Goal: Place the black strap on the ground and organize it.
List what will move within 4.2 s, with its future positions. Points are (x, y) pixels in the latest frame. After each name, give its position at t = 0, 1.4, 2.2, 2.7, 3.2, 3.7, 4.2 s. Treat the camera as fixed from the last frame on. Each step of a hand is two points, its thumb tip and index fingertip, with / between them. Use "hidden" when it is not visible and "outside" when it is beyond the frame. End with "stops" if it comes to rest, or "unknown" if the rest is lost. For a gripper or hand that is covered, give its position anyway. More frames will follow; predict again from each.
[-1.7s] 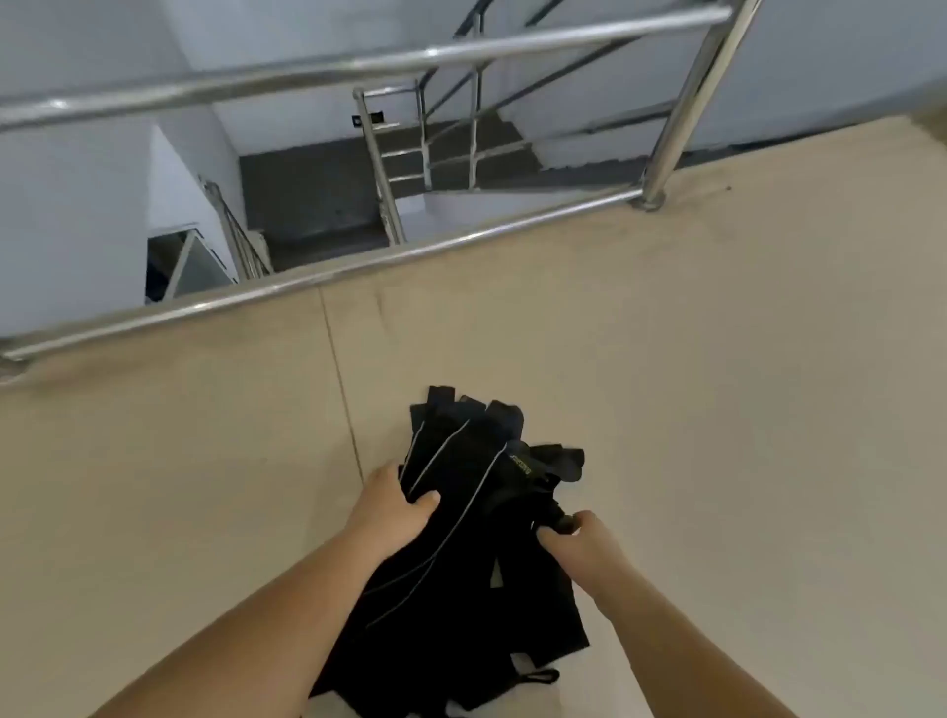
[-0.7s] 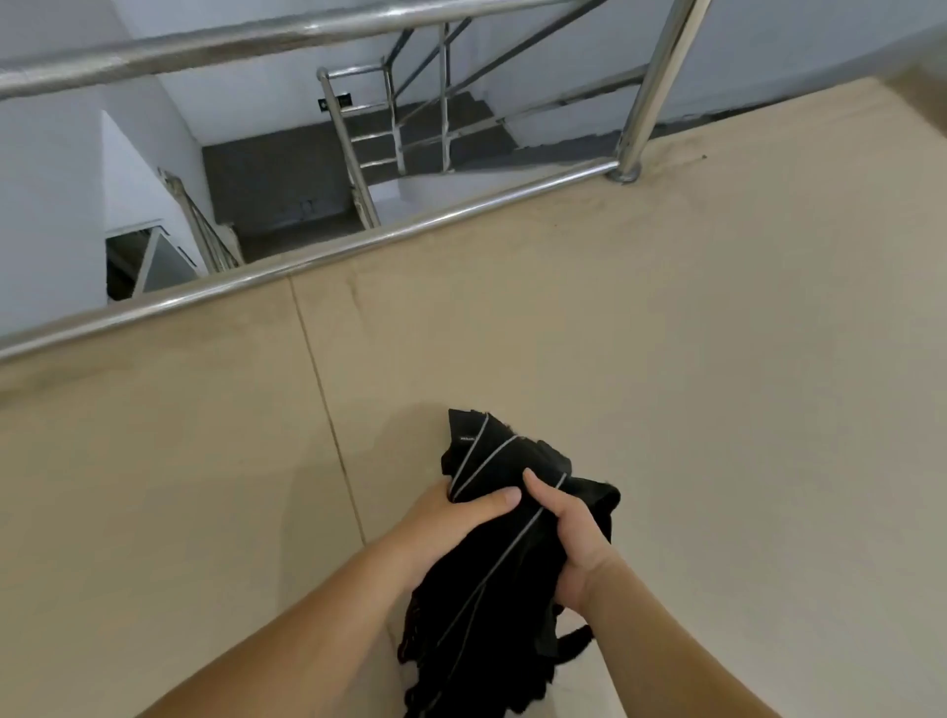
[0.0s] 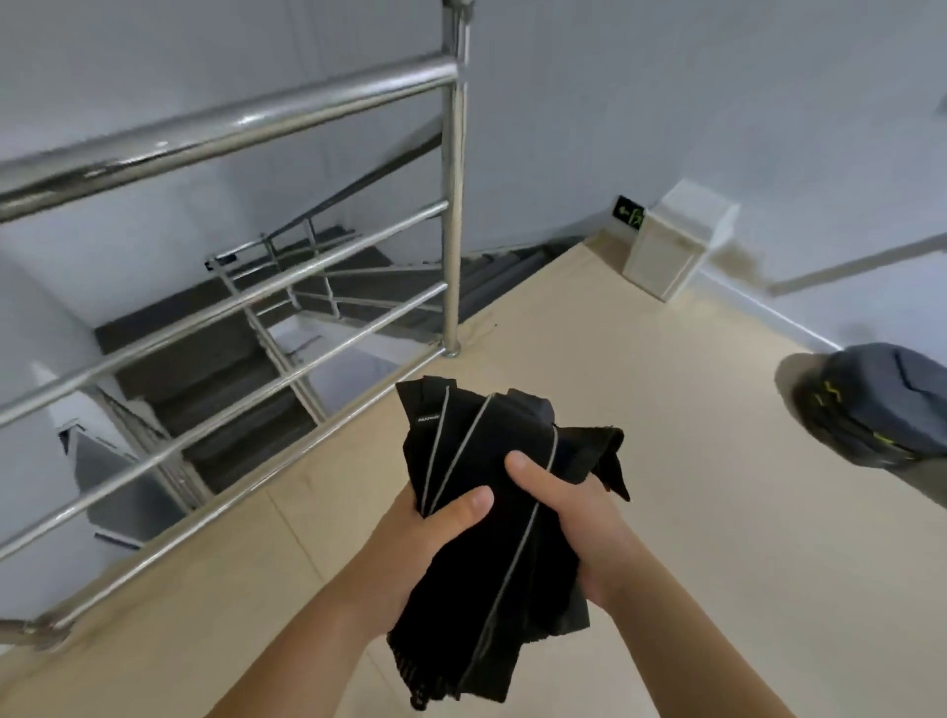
bundle of black straps: (493, 533) hidden hidden hidden outside outside outside

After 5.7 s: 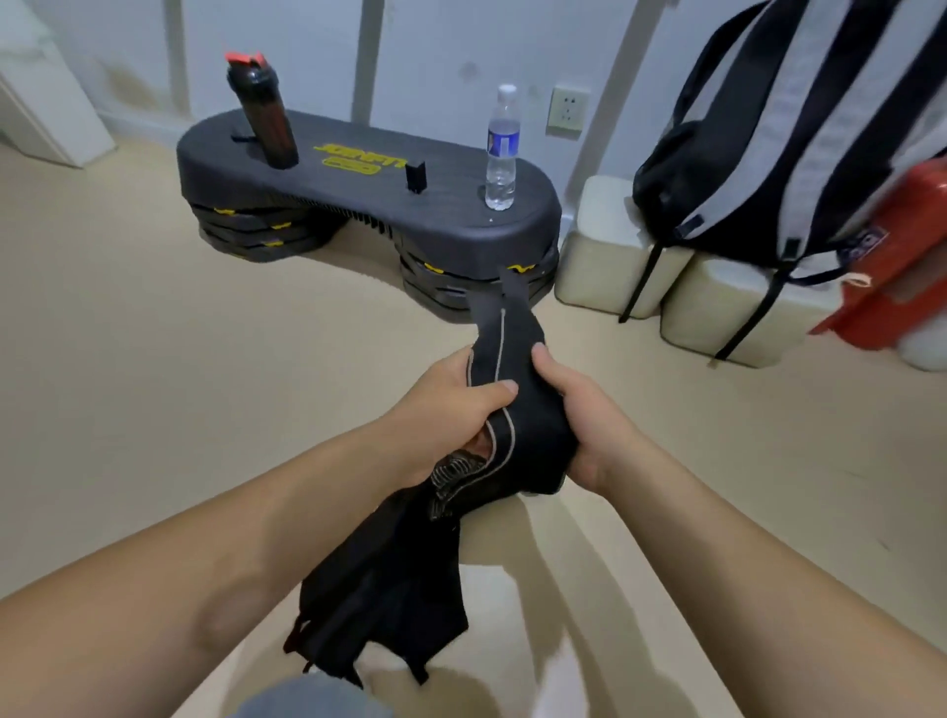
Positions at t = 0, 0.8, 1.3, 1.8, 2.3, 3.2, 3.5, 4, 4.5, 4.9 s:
black strap with white edging: (518, 407) (748, 572) (704, 492) (672, 510) (699, 512) (704, 536) (704, 539) (721, 541) (709, 545) (667, 497)
left hand: (512, 384)/(520, 371) (815, 534)/(868, 554) (753, 415)/(693, 475) (712, 451)/(714, 502) (770, 493)/(803, 500) (756, 503)/(788, 494) (755, 508)/(758, 515) (755, 497)/(793, 514) (737, 500)/(742, 533) (696, 435)/(708, 437)
right hand: (529, 354)/(498, 377) (891, 477)/(827, 463) (813, 489)/(777, 482) (785, 450)/(767, 492) (791, 449)/(791, 422) (770, 475)/(794, 461) (791, 472)/(819, 502) (815, 463)/(835, 484) (774, 478)/(783, 438) (690, 529)/(667, 507)

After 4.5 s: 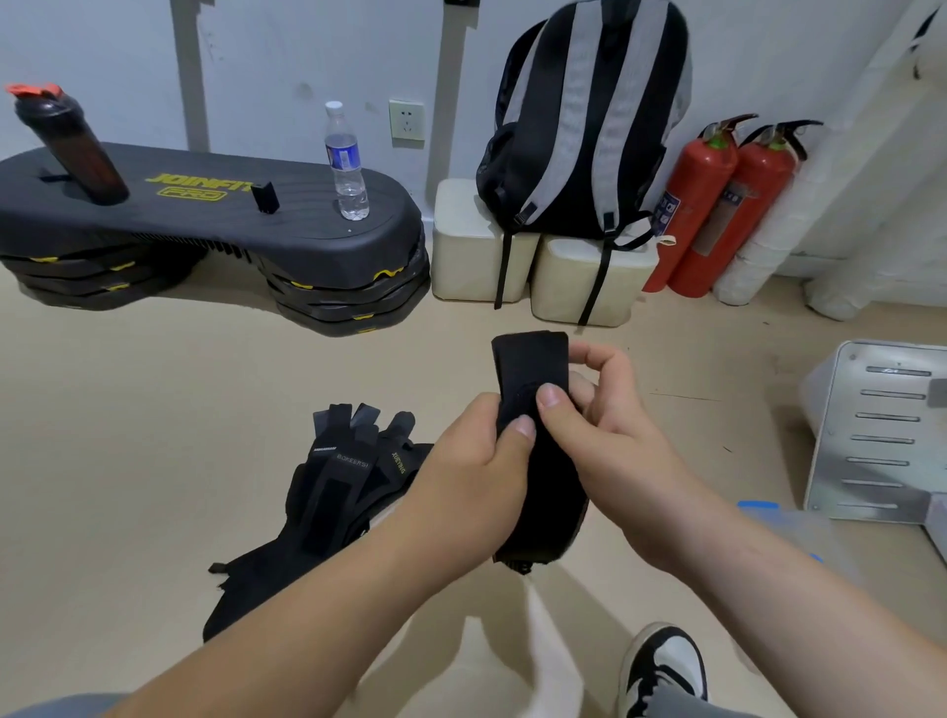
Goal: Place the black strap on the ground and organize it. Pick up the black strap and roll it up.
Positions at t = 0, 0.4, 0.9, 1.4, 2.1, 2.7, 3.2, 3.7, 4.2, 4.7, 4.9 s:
bundle of black straps: (318, 518) (318, 518) (318, 518) (318, 518) (318, 518) (318, 518) (318, 518) (329, 543) (329, 543) (312, 536) (312, 530)
black strap with white edging: (545, 466) (506, 435) (560, 473) (534, 475) (543, 490) (549, 488) (565, 522) (553, 460) stops
black BOKEERSI strap: (329, 506) (329, 506) (329, 506) (329, 506) (329, 506) (329, 506) (329, 506) (324, 528) (339, 514) (384, 487) (407, 486)
left hand: (524, 412)/(533, 438) (477, 365)/(491, 366) (544, 517)/(571, 517) (543, 475)/(554, 477) (535, 501)/(540, 499) (547, 548)/(542, 543) (569, 583)/(569, 569) (371, 483)/(367, 493) (348, 473)/(332, 464) (369, 488)/(354, 493) (380, 512)/(386, 500)
right hand: (543, 386)/(547, 355) (493, 445)/(475, 433) (610, 350)/(588, 352) (548, 388)/(546, 384) (571, 421)/(569, 414) (559, 480)/(561, 486) (546, 499)/(550, 508) (437, 453)/(428, 462) (401, 462)/(391, 471) (376, 457)/(372, 478) (379, 453)/(378, 467)

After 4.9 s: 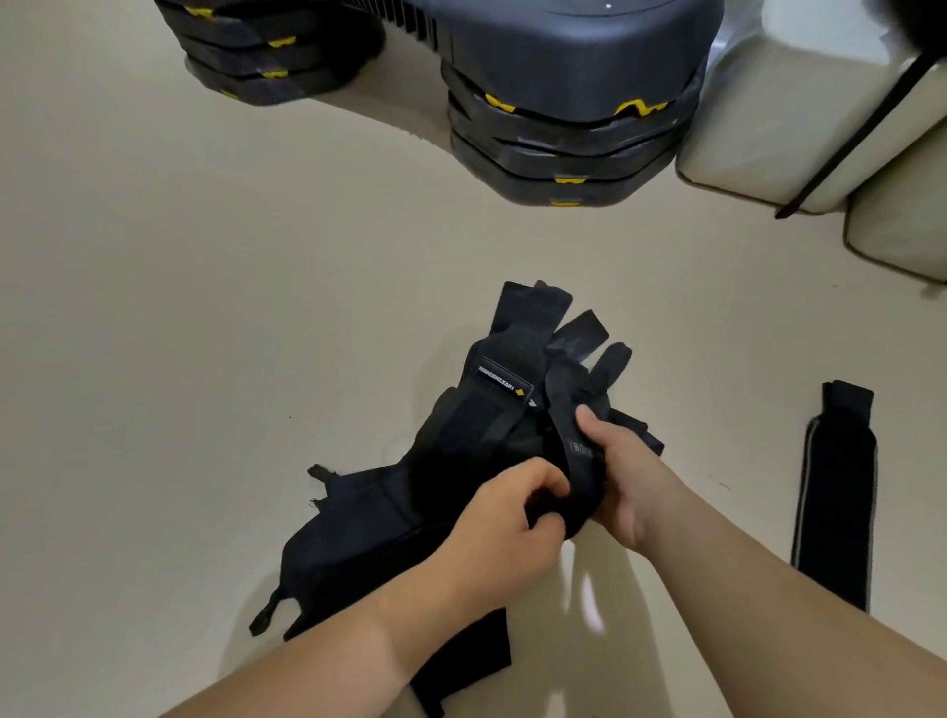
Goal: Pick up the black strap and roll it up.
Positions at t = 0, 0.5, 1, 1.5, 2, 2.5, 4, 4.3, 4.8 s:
bundle of black straps: (436, 481) (459, 529) (461, 516) (464, 522) (455, 542) (452, 551) (457, 555) (449, 580) (429, 629)
black BOKEERSI strap: (577, 459) (549, 483) (563, 490) (576, 497) (582, 505) (581, 501) (603, 503) (586, 502) (518, 458)
left hand: (550, 515)/(569, 504) (510, 475)/(542, 442) (481, 408)/(480, 384) (506, 394)/(487, 398) (508, 416)/(512, 419) (481, 399)/(497, 408) (460, 431)/(461, 425) (473, 394)/(479, 395) (483, 325)/(492, 352)
right hand: (564, 410)/(550, 425) (561, 436)/(553, 435) (575, 443)/(569, 438) (596, 459)/(580, 439) (576, 440)/(552, 443) (568, 453)/(538, 431) (587, 461)/(576, 462) (597, 434)/(576, 435) (530, 313)/(506, 317)

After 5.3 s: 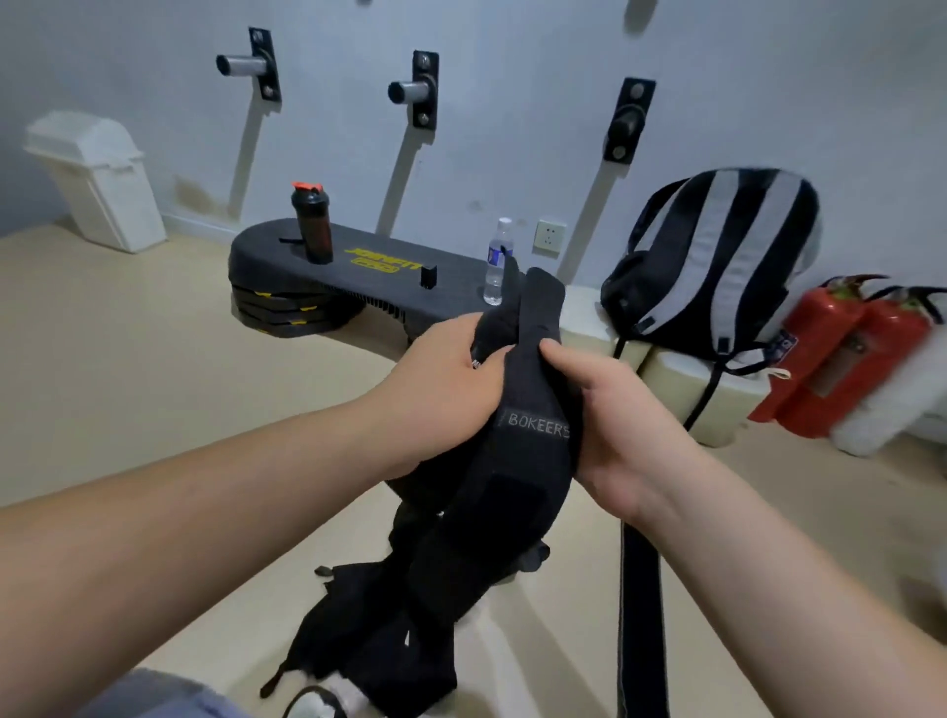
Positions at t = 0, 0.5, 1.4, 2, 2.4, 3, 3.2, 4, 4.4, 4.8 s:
black BOKEERSI strap: (515, 481) (608, 553) (582, 483) (588, 516) (596, 515) (606, 555) (613, 535) (730, 526) (721, 611) (639, 601)
left hand: (530, 338)/(539, 355) (632, 463)/(624, 449) (573, 417)/(602, 428) (588, 412)/(631, 437) (593, 418)/(627, 451) (619, 540)/(625, 538) (617, 523)/(625, 533) (715, 559)/(720, 541) (732, 593)/(736, 576) (639, 606)/(632, 599)
right hand: (541, 353)/(501, 362) (625, 455)/(620, 421) (618, 408)/(604, 410) (617, 431)/(587, 416) (606, 426)/(584, 445) (635, 404)/(632, 430) (669, 393)/(632, 415) (822, 426)/(785, 430) (772, 520)/(759, 509) (672, 556)/(660, 528)

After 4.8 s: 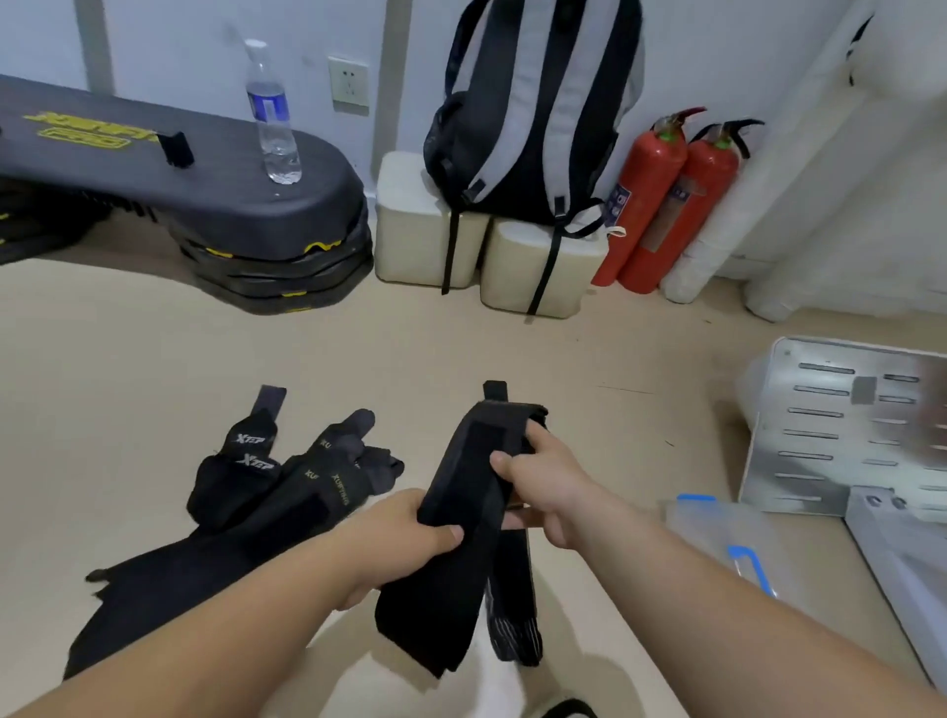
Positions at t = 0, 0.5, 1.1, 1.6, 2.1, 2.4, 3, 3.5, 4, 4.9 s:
bundle of black straps: (222, 548) (222, 548) (222, 548) (222, 548) (222, 548) (222, 548) (222, 548) (222, 548) (239, 556) (243, 547)
black strap with white edging: (512, 570) (512, 570) (506, 522) (550, 512) (575, 468) (575, 468) (575, 468) (575, 468) (575, 468) hidden
black BOKEERSI strap: (462, 526) (436, 480) (445, 498) (457, 500) (482, 477) (488, 468) (540, 518) (518, 460) stops
left hand: (465, 528)/(461, 518) (441, 523)/(437, 509) (440, 533)/(411, 508) (453, 554)/(437, 540) (494, 509)/(489, 494) (508, 524)/(506, 522) (511, 540)/(496, 529) (459, 524)/(449, 516) (298, 481)/(294, 479) (316, 504)/(305, 511)
right hand: (501, 460)/(486, 430) (454, 429)/(443, 398) (485, 517)/(480, 501) (543, 536)/(534, 504) (520, 492)/(520, 516) (509, 482)/(505, 500) (573, 557)/(578, 559) (484, 502)/(488, 504) (351, 463)/(354, 477) (306, 479)/(312, 511)

